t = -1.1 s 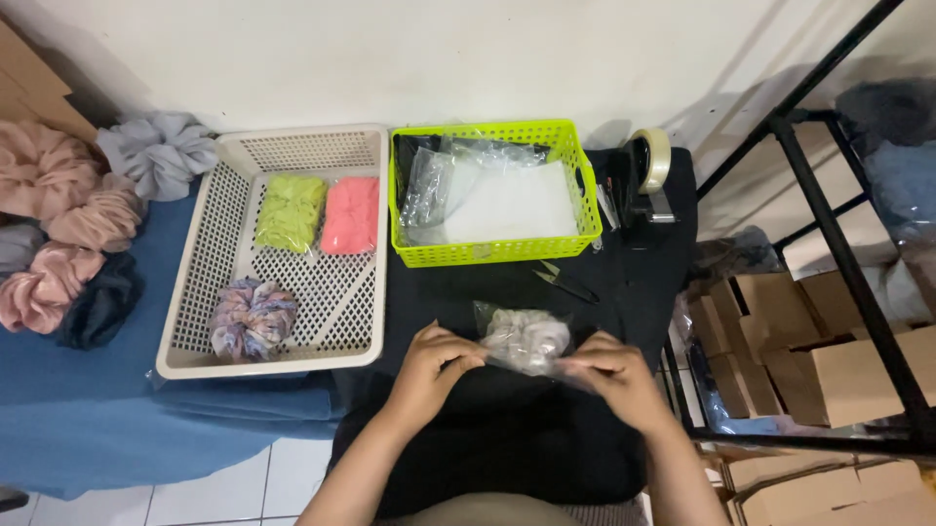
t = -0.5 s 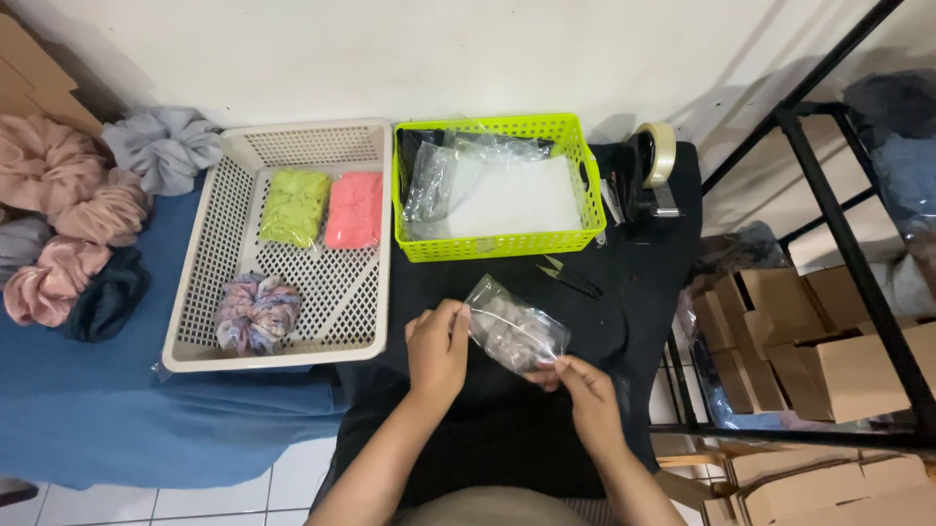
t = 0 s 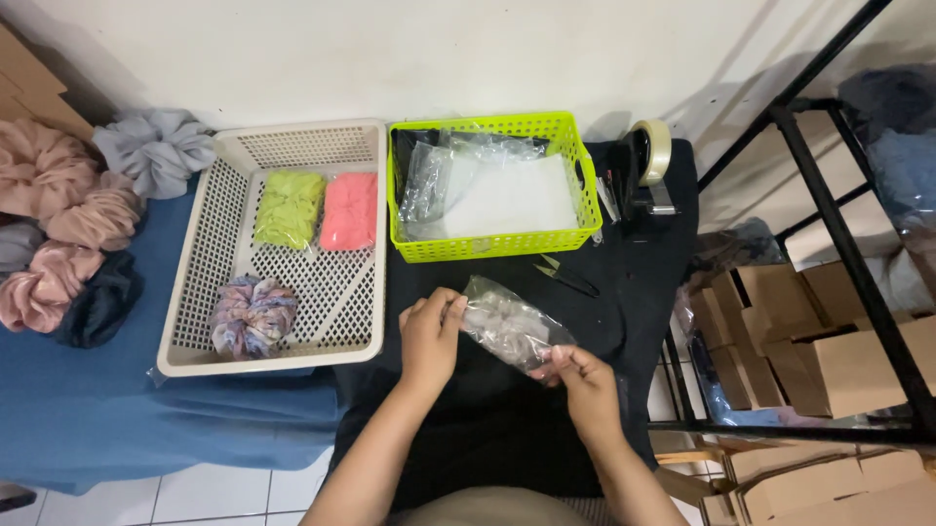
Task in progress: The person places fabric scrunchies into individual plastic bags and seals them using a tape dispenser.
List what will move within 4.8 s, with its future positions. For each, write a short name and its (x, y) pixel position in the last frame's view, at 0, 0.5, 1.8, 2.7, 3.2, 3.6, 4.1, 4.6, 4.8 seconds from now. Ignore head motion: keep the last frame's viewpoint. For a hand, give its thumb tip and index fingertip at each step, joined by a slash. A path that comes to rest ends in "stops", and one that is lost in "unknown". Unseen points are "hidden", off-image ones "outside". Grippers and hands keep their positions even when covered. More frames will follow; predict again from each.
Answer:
pale scrunchie in clear plastic bag: (513, 329) (508, 318) (494, 339) (506, 335) (503, 315) stops
small strip of clear tape: hidden hidden hidden hidden hidden (668, 214) (678, 224) (672, 242) (567, 269)
left hand: (464, 302)/(463, 309) (453, 294)/(454, 305) (503, 346)/(499, 321) (526, 346)/(504, 315) (525, 325)/(503, 300) stops
right hand: (555, 351)/(538, 355) (535, 360)/(542, 354) (514, 381)/(505, 394) (667, 196)/(668, 200) (672, 199)/(669, 193) (683, 203)/(708, 185) (673, 223)/(700, 211) (660, 238)/(681, 235) (564, 276)/(575, 254)

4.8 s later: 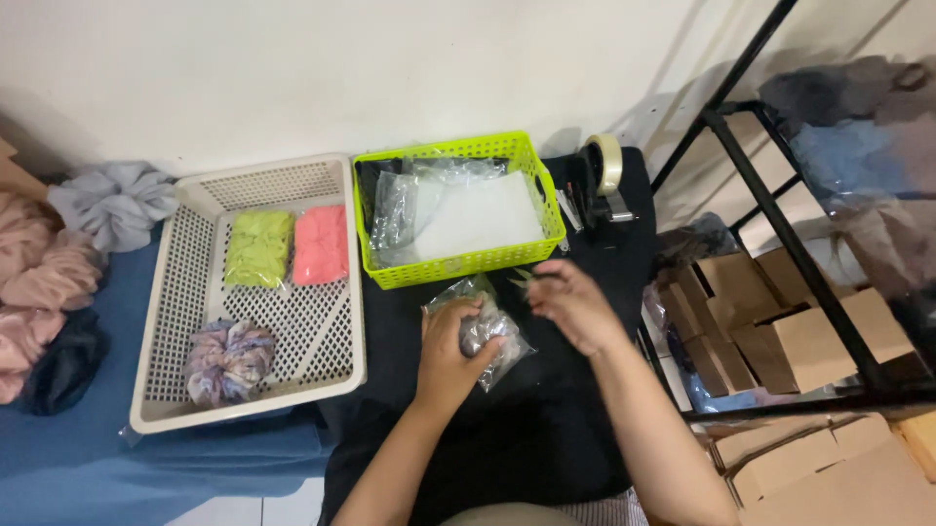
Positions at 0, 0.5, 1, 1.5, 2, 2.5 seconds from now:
small strip of clear tape: (538, 279) (508, 294) (511, 292) (512, 292) hidden hidden
left hand: (505, 341)/(478, 316) (503, 344)/(477, 315) (506, 343)/(486, 316) (510, 343)/(495, 315) (508, 344)/(495, 320) (497, 361)/(490, 311)
right hand: (536, 286)/(544, 264) (500, 306)/(506, 287) (507, 304)/(513, 283) (513, 302)/(517, 284) (520, 300)/(511, 284) (546, 315)/(531, 302)

